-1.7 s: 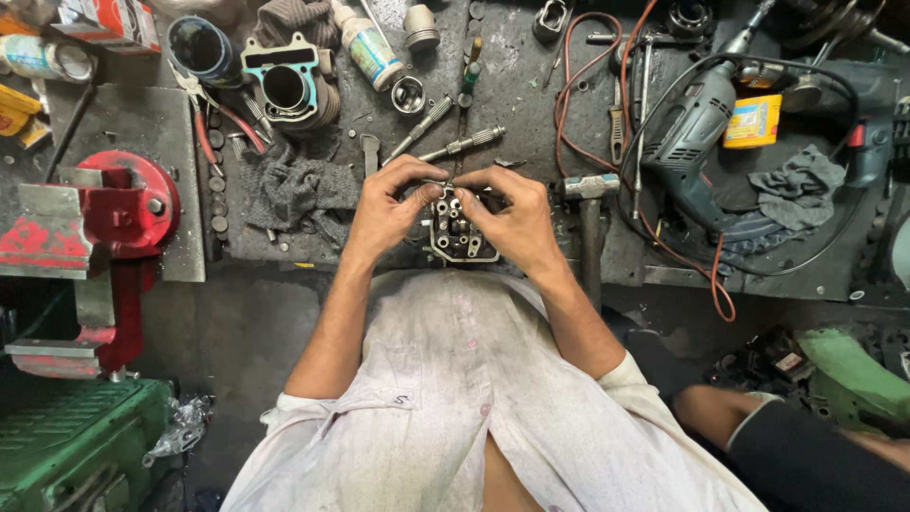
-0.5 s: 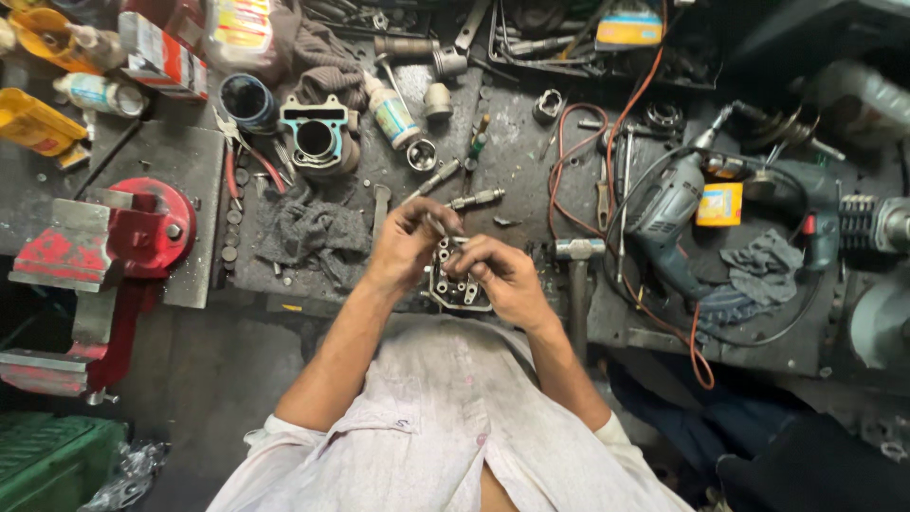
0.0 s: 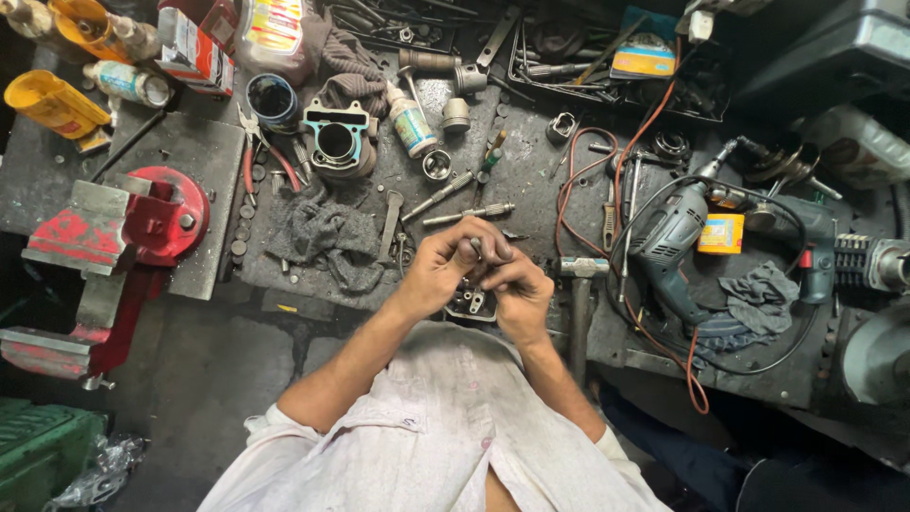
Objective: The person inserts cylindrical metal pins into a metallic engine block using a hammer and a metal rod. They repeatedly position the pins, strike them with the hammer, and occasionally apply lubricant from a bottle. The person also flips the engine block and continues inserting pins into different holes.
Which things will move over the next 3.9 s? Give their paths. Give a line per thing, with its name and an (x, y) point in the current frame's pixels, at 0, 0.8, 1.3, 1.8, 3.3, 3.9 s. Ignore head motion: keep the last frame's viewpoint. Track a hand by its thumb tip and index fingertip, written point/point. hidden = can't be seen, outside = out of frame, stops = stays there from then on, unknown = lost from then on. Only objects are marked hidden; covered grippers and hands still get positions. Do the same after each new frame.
small cylindrical metal pin: (473, 247) (440, 214) (466, 237) hidden hidden hidden
small engine valve with thin stem: (464, 256) (466, 245) (468, 256) (521, 211) (542, 193) (542, 193)
left hand: (469, 247)/(490, 257) (448, 226)/(455, 225) (469, 229)/(477, 228) (429, 278)/(436, 268) (384, 222)/(387, 210) (438, 230)/(444, 222)
right hand: (487, 272)/(490, 284) (484, 273)/(479, 279) (484, 260)/(482, 257) (510, 210)/(508, 192) (469, 264)/(471, 250) (472, 259)/(476, 253)

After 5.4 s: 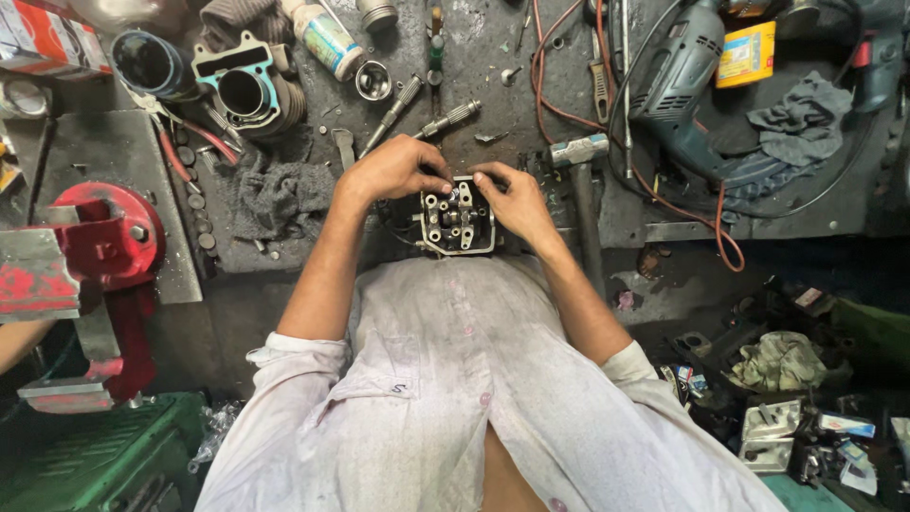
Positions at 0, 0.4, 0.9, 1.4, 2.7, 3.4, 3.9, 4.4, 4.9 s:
small cylindrical metal pin: (449, 188) (454, 184) (452, 185) (450, 187) hidden (328, 217) (399, 169) (460, 144) (450, 150)
white squeeze bottle with nozzle and blue label: (326, 38) (326, 38) (326, 38) (326, 38) (326, 38) (337, 19) (583, 16) (572, 104) (555, 100)
left hand: (446, 192)/(448, 179) (446, 191)/(447, 176) (434, 178)/(446, 164) (440, 193)/(447, 181) (417, 195)/(416, 177) (320, 227)/(314, 215) (391, 178)/(384, 161) (444, 159)/(443, 134) (441, 163)/(440, 138)
right hand: (477, 176)/(476, 169) (465, 169)/(460, 168) (468, 165)/(462, 161) (482, 153)/(479, 145) (431, 60)/(428, 42) (331, 42)/outside (627, 38)/outside (580, 134)/(664, 43) (551, 136)/(628, 44)

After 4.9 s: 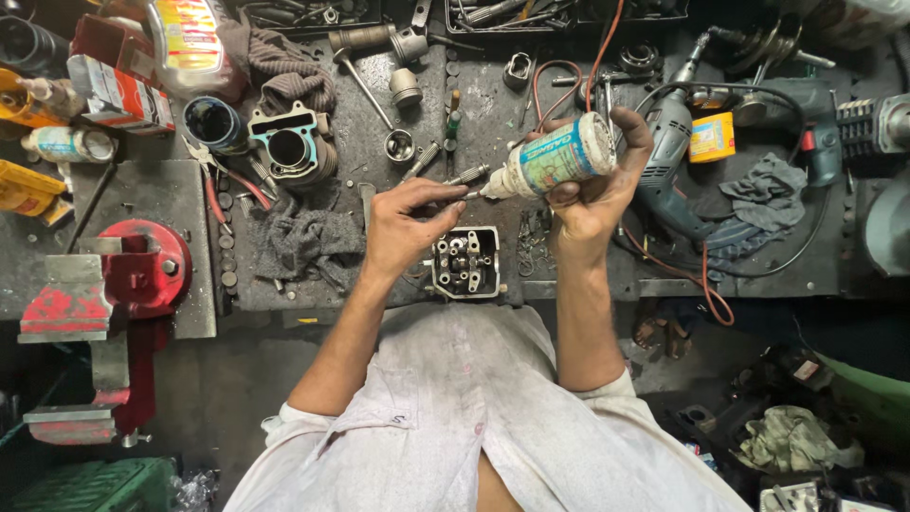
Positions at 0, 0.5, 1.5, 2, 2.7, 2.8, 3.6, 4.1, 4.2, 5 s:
small cylindrical metal pin: (468, 196) (464, 189) (447, 180) (442, 229) (461, 240) (461, 241) hidden hidden hidden hidden
white squeeze bottle with nozzle and blue label: (557, 158) (551, 158) (603, 130) (586, 124) (578, 142) (576, 141) (510, 85) (485, 89) stops
left hand: (459, 207)/(459, 187) (453, 198)/(452, 181) (436, 189)/(436, 174) (440, 230)/(449, 213) (448, 238)/(460, 229) (438, 240)/(463, 228) (424, 251)/(457, 223) stops
right hand: (555, 185)/(615, 114) (536, 174)/(602, 121) (603, 150)/(663, 107) (604, 151)/(598, 115) (609, 158)/(583, 137) (602, 160)/(573, 136) (486, 106)/(531, 32) (503, 86)/(549, 29) (532, 98)/(566, 55) (535, 190)/(547, 172)

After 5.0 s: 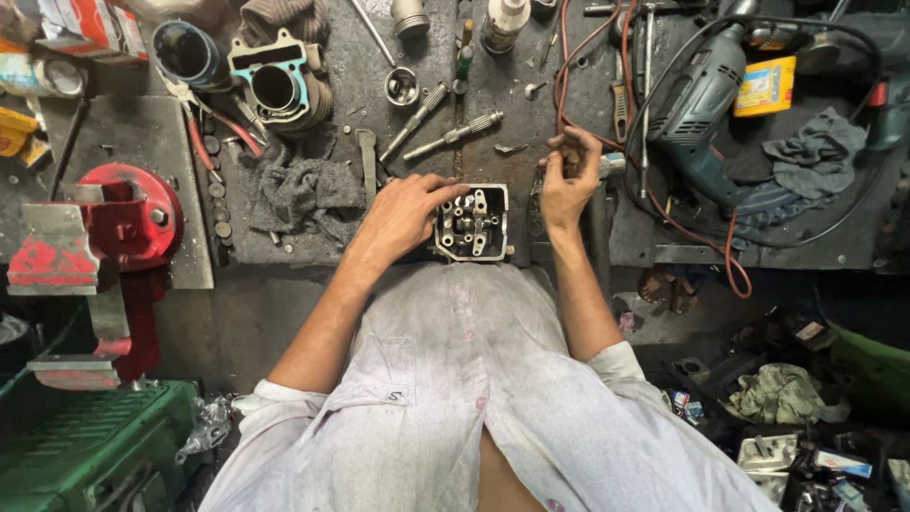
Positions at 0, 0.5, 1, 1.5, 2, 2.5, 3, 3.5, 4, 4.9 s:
steel hammer with dark handle: (600, 210) (600, 210) (600, 210) (600, 210) (600, 210) (600, 210) (600, 210) (594, 205) (595, 199) (565, 194)
left hand: (426, 214)/(463, 187) (427, 215)/(463, 194) (429, 208)/(462, 193) (436, 203)/(461, 193) (430, 202)/(462, 189) (411, 135)/(415, 108) (470, 139)/(466, 118) (438, 123)/(459, 97) (452, 126)/(483, 115) (499, 149)/(490, 148)
right hand: (553, 144)/(568, 124) (549, 166)/(551, 158) (553, 162)/(554, 155) (557, 161)/(557, 155) (555, 158)/(554, 154) (560, 162)/(559, 157) (555, 162)/(552, 160) (609, 192)/(603, 182) (606, 193)/(611, 189) (570, 189)/(576, 180)

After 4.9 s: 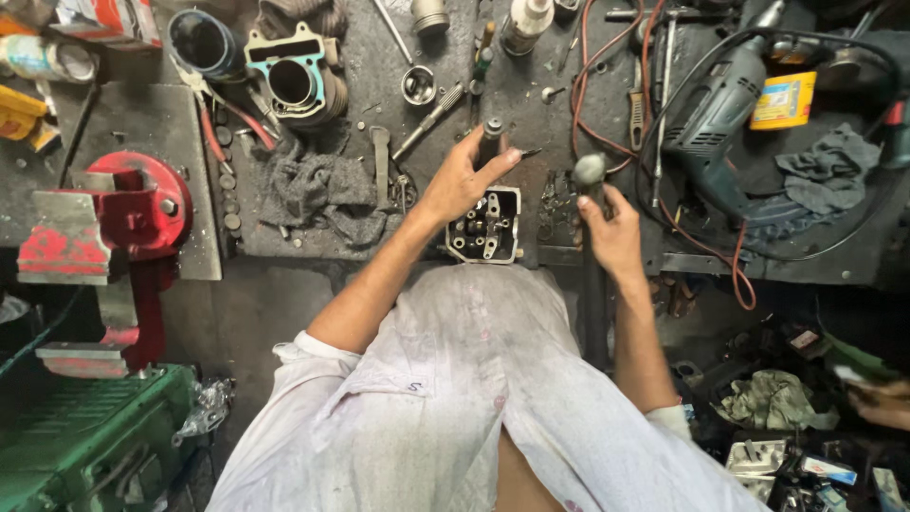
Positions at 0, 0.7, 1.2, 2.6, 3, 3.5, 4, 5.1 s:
steel hammer with dark handle: (591, 213) (592, 173) (575, 175) (589, 127) (591, 157) (568, 166) (619, 105) (573, 185)
left hand: (516, 155)/(506, 153) (513, 151)/(499, 152) (515, 150)/(502, 153) (513, 152)/(496, 160) (515, 154)/(500, 163) (511, 155)/(512, 157) (512, 161)/(503, 172) (498, 159)/(499, 169)
right hand: (582, 195)/(588, 186) (586, 162)/(563, 153) (564, 166)/(551, 163) (569, 72)/(541, 94) (574, 112)/(535, 124) (541, 113)/(512, 140) (607, 66)/(567, 82) (561, 142)/(527, 171)

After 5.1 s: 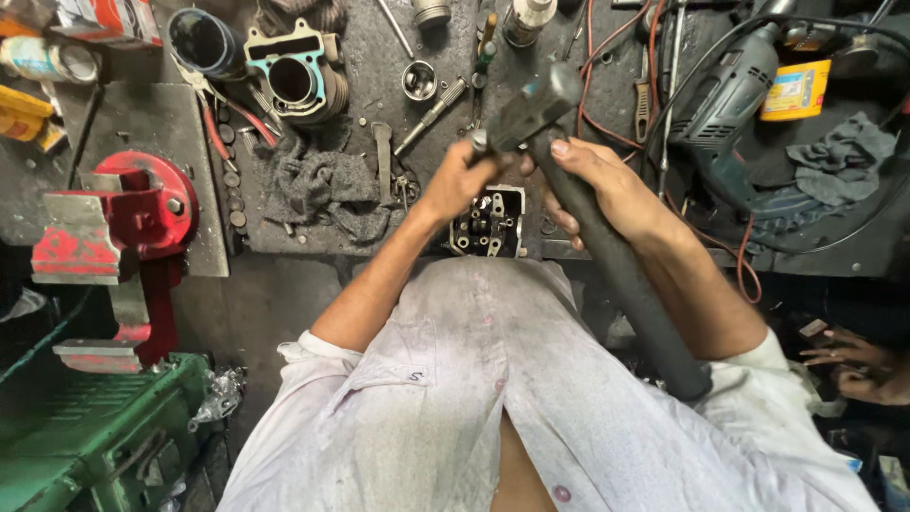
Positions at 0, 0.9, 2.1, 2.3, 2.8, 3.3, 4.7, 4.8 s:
knurled metal punch rod: (478, 148) (496, 150) (473, 141) (469, 139) (490, 152) (496, 156) stops
steel hammer with dark handle: (573, 188) (695, 152) (556, 220) (568, 201) (597, 191) (663, 121) (736, 141) (700, 123)
left hand: (501, 155)/(501, 165) (524, 157)/(500, 179) (520, 170)/(524, 162) (498, 147)/(497, 161) (517, 161)/(497, 180) (523, 170)/(503, 181) (522, 181)/(493, 191) (523, 182)/(496, 193)
right hand: (562, 142)/(529, 170) (696, 150)/(650, 141) (531, 175)/(520, 202) (562, 172)/(543, 190) (607, 169)/(573, 180) (645, 152)/(614, 137) (800, 140)/(750, 130) (671, 156)/(646, 154)

